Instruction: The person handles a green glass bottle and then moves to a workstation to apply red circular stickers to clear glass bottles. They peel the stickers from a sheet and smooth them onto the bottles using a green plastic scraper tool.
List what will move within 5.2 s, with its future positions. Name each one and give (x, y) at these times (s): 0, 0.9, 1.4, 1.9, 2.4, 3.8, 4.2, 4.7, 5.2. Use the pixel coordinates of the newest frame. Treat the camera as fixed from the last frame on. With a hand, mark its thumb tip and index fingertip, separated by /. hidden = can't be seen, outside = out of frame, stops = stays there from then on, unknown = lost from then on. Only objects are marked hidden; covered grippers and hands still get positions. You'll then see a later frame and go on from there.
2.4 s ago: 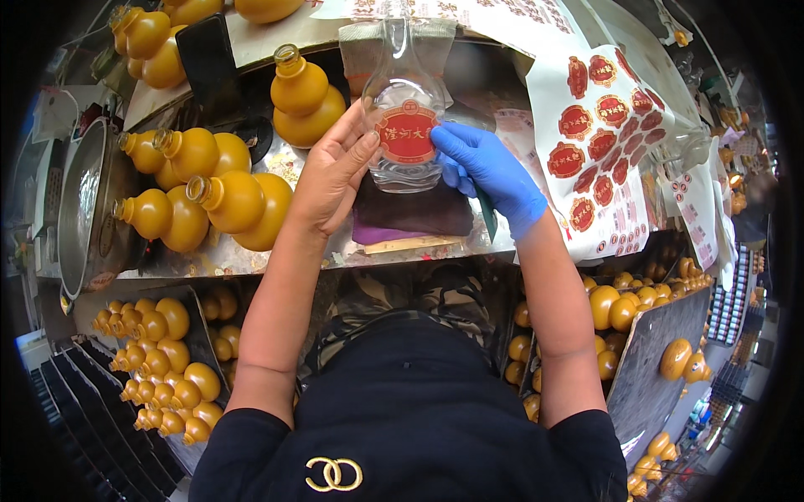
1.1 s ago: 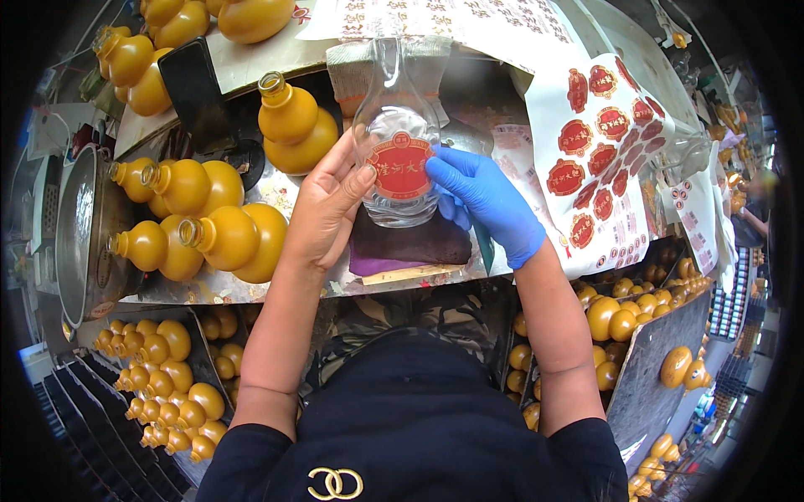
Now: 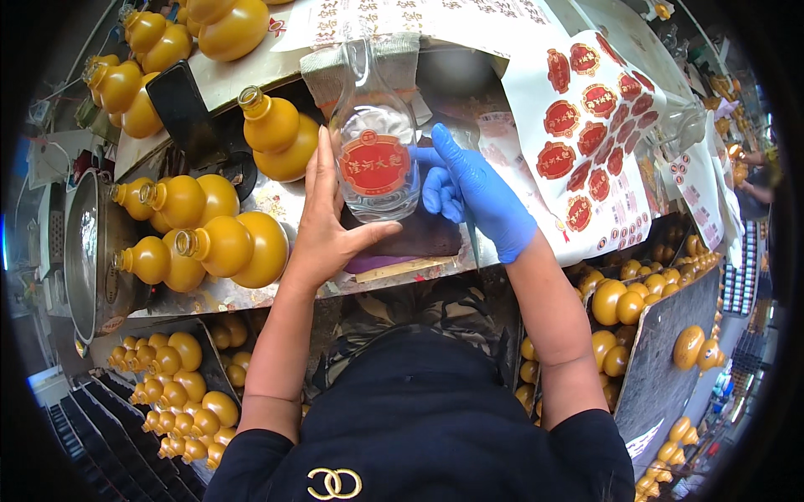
red round sticker: (374, 164) (374, 160) (381, 159) (382, 160) (384, 160) (379, 162) (379, 160) (396, 151) (393, 148)
green plastic scraper: (472, 236) (462, 187) (472, 164) (452, 209) (448, 157) (452, 164) (456, 155) (415, 99) (396, 167)
left hand: (397, 230)/(321, 130) (401, 223)/(323, 136) (380, 186)/(337, 136) (380, 170)/(348, 126) (385, 181)/(347, 127) (334, 138)/(327, 110) (391, 193)/(318, 115) (398, 202)/(337, 125) (397, 207)/(327, 129)
right hand: (434, 131)/(405, 163) (496, 157)/(473, 147) (488, 158)/(476, 119) (396, 161)/(399, 155) (449, 140)/(442, 125) (448, 159)/(467, 138) (452, 149)/(463, 133) (417, 111)/(407, 84) (434, 179)/(405, 175)

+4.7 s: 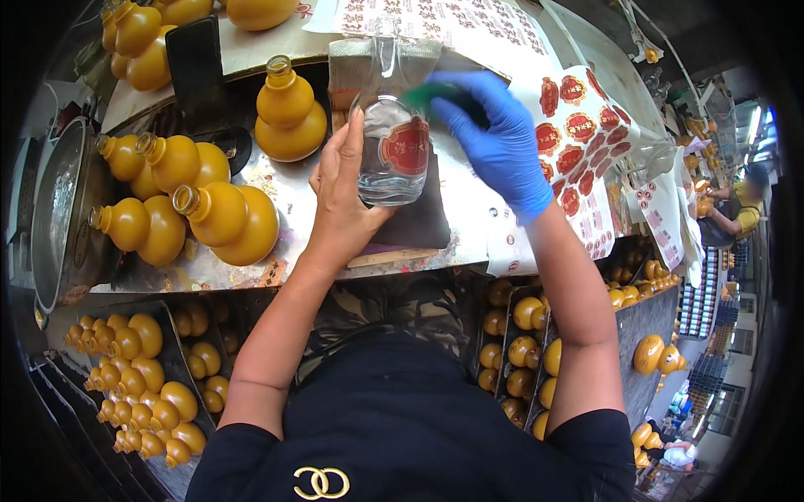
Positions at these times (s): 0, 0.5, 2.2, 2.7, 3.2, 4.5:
red round sticker: (404, 146) (401, 143) (389, 159) (385, 163) (395, 158) (388, 153)
green plastic scraper: (440, 100) (409, 158) (449, 144) (425, 149) (463, 168) (432, 146)
left hand: (395, 196)/(357, 112) (393, 200)/(345, 114) (389, 125)/(351, 94) (390, 128)/(349, 92) (395, 132)/(355, 90) (376, 116)/(343, 92)
right hand: (439, 111)/(436, 86) (439, 175)/(419, 166) (451, 139)/(465, 123) (426, 148)/(445, 122) (465, 132)/(453, 124) (438, 135)/(456, 111)

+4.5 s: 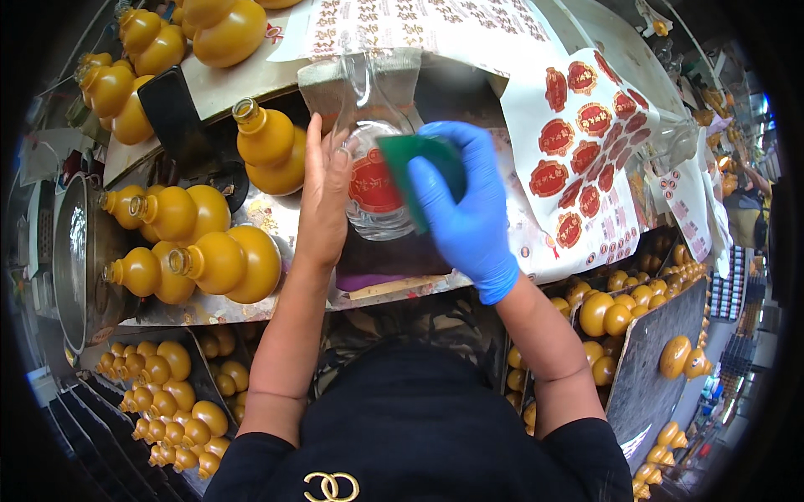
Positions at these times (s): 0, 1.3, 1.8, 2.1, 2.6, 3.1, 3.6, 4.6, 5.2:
green plastic scraper: (417, 173) (414, 172) (432, 237) (428, 242) (429, 240) (429, 238) (438, 224) (434, 232) (433, 231)
left hand: (351, 148)/(323, 117) (367, 153)/(329, 122) (360, 165)/(337, 130) (351, 164)/(335, 131) (361, 169)/(338, 130) (348, 165)/(333, 132) (348, 158)/(342, 134) (355, 150)/(333, 122) (362, 154)/(334, 119)
right hand: (421, 160)/(440, 127) (412, 171)/(432, 135) (390, 184)/(388, 168) (384, 193)/(387, 173) (386, 189)/(388, 174) (390, 188)/(390, 173) (398, 172)/(385, 173) (397, 177)/(393, 165) (397, 177)/(393, 173)

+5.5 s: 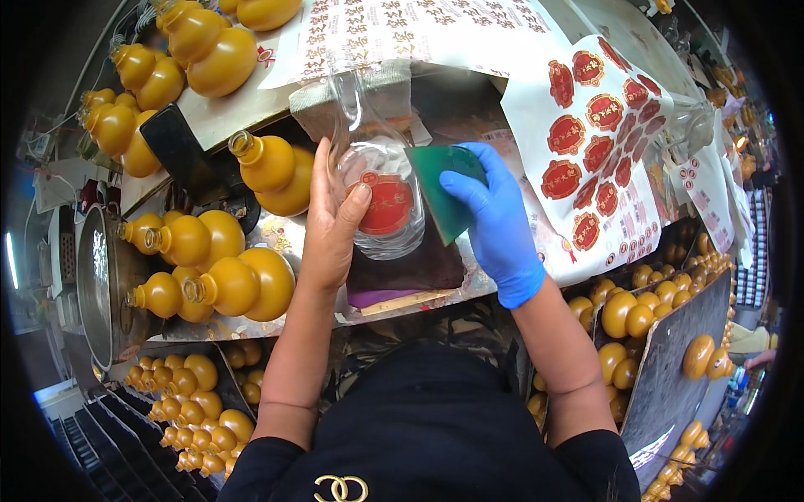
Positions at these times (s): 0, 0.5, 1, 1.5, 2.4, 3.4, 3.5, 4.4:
clear glass bottle: (376, 176) (369, 176) (392, 171) (405, 161) (391, 170) (376, 172) stops
red round sticker: (382, 205) (373, 206) (400, 194) (418, 184) (399, 194) (382, 194) stops
green plastic scraper: (443, 186) (466, 213) (456, 253) (459, 247) (454, 256) (420, 197) (411, 198) (357, 186)
left hand: (359, 183)/(329, 142) (324, 186)/(322, 153) (392, 228)/(332, 167) (353, 201)/(347, 160) (356, 207)/(343, 161) (337, 174)/(324, 144) (349, 175)/(326, 142) (362, 191)/(343, 146)
right hand: (448, 171)/(442, 158) (475, 177)/(447, 174) (406, 202)/(402, 184) (409, 199)/(404, 192) (399, 202)/(398, 198) (422, 189)/(432, 164) (407, 195)/(429, 165) (399, 192)/(381, 182)

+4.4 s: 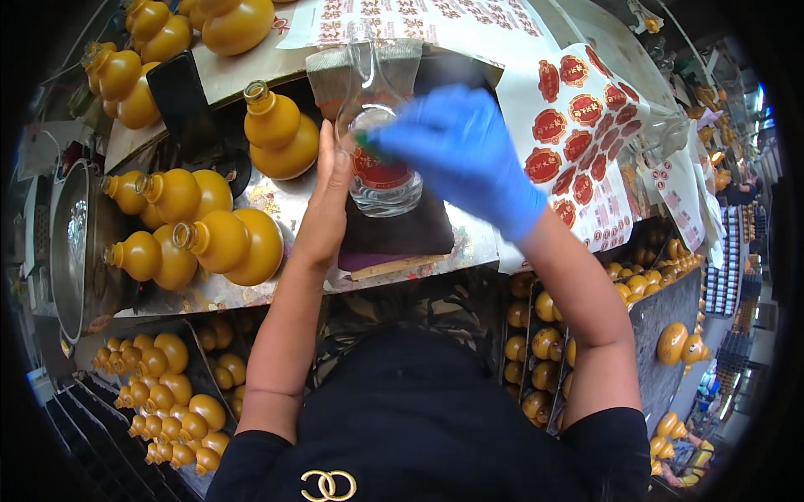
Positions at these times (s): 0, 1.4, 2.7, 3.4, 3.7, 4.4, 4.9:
clear glass bottle: (378, 141) (386, 138) (660, 394) stops
red round sticker: (379, 164) (398, 153) (645, 400) stops
green plastic scraper: (369, 141) (384, 92) (659, 416) (643, 333) (647, 138) (699, 164) (582, 120)
clear glass bottle: hidden hidden (689, 169) (689, 169) (671, 125) (675, 140) (441, 161)
left hand: (374, 146)/(352, 110) (336, 132)/(341, 117) (513, 137)/(506, 103) (463, 258)/(469, 225) (440, 278)/(446, 246) (461, 262)/(470, 230) (465, 218)/(403, 100)
right hand: (407, 151)/(394, 139) (388, 114)/(383, 96) (693, 395)/(692, 395) (688, 305)/(696, 294) (671, 121)/(675, 127) (706, 111)/(708, 119) (558, 6)/(529, 7)

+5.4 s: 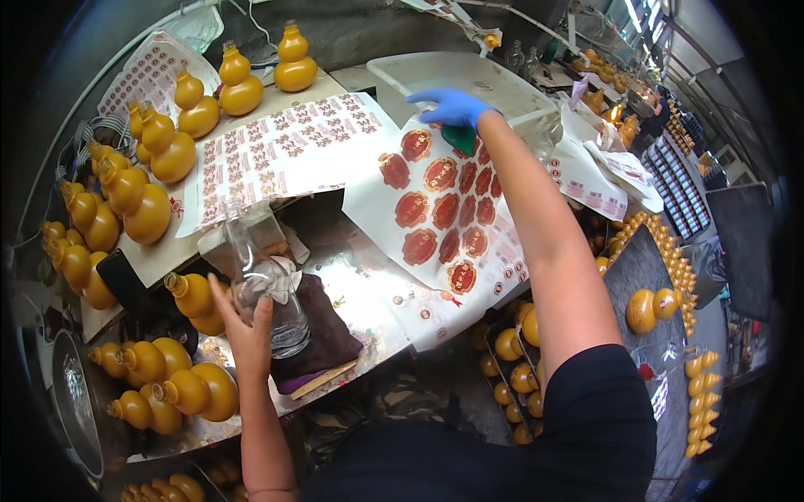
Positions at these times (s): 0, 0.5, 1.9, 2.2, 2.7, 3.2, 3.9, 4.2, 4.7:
green plastic scraper: (460, 138) (483, 132) (397, 322) (382, 346) (360, 327) (351, 336) (361, 333) (360, 332) (369, 323)
clear glass bottle: (268, 295) (264, 286) (268, 291) (274, 283) (279, 282) (279, 284) (276, 286) (277, 286) (289, 279)
red round sticker: (416, 144) (434, 139) (328, 255) (296, 334) (286, 300) (285, 300) (282, 303) (282, 300) (298, 294)
left hand: (263, 296)/(216, 273) (414, 160)/(389, 127) (317, 332)/(238, 292) (313, 335)/(240, 291) (254, 310)/(244, 280) (259, 302)/(256, 277) (250, 310)/(256, 289) (249, 309)/(256, 289) (255, 307)/(264, 285)
right hand: (426, 122)/(417, 105) (435, 135)/(431, 128) (340, 270)/(343, 258) (304, 331)/(282, 323) (288, 286)/(295, 263) (286, 294)/(295, 285) (298, 293)/(296, 295) (295, 293)/(294, 289) (307, 286)/(305, 283)

